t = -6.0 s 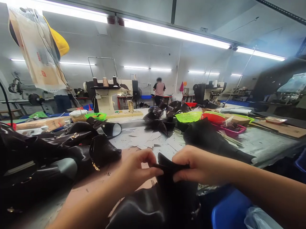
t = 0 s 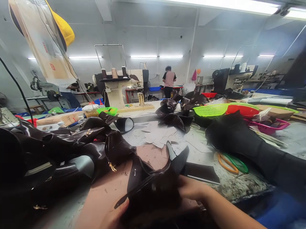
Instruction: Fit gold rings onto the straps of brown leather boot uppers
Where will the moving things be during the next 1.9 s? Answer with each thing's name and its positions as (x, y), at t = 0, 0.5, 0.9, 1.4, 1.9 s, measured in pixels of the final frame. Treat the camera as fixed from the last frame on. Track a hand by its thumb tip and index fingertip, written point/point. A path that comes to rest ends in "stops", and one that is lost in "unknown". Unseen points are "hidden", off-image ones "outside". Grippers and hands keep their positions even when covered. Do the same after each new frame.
left hand: (129, 196)/(138, 193) (127, 194)/(135, 190) (129, 191)/(136, 187) (130, 190)/(134, 185) (130, 191)/(135, 183)
right hand: (167, 194)/(158, 186) (166, 179)/(164, 182) (163, 179)/(157, 177) (178, 189)/(171, 190) (180, 201)/(175, 197)

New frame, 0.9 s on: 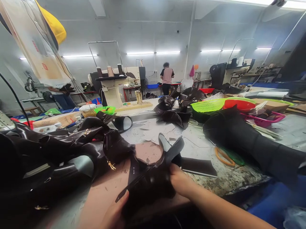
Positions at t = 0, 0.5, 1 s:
right hand: (161, 176)/(155, 174) (176, 184)/(169, 186) (177, 196)/(173, 192)

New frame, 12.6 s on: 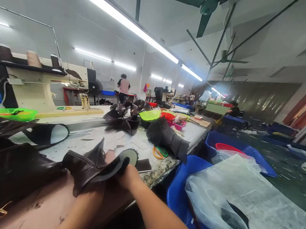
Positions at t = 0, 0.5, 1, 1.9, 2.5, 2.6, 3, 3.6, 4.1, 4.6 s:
brown leather boot upper: (93, 168) (100, 174) (92, 177) (89, 187) (88, 188) (89, 188) (84, 194) (87, 190) (89, 185) (89, 184)
right hand: (111, 175)/(113, 172) (116, 185)/(117, 178) (102, 189)/(102, 192) (112, 208)/(113, 198) (106, 222)/(106, 189) (111, 218)/(106, 190) (119, 203)/(123, 203) (126, 194)/(129, 195) (126, 195)/(130, 189) (86, 190)/(87, 186)

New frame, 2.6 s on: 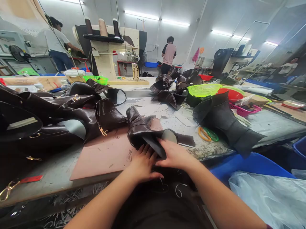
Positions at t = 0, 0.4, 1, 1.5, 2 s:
left hand: (162, 179)/(158, 152) (146, 186)/(151, 158) (156, 180)/(158, 155) (167, 171)/(164, 151) unknown
right hand: (161, 158)/(157, 140) (165, 152)/(169, 154) (170, 149)/(173, 151) (170, 149)/(174, 147) (144, 134)/(144, 132)

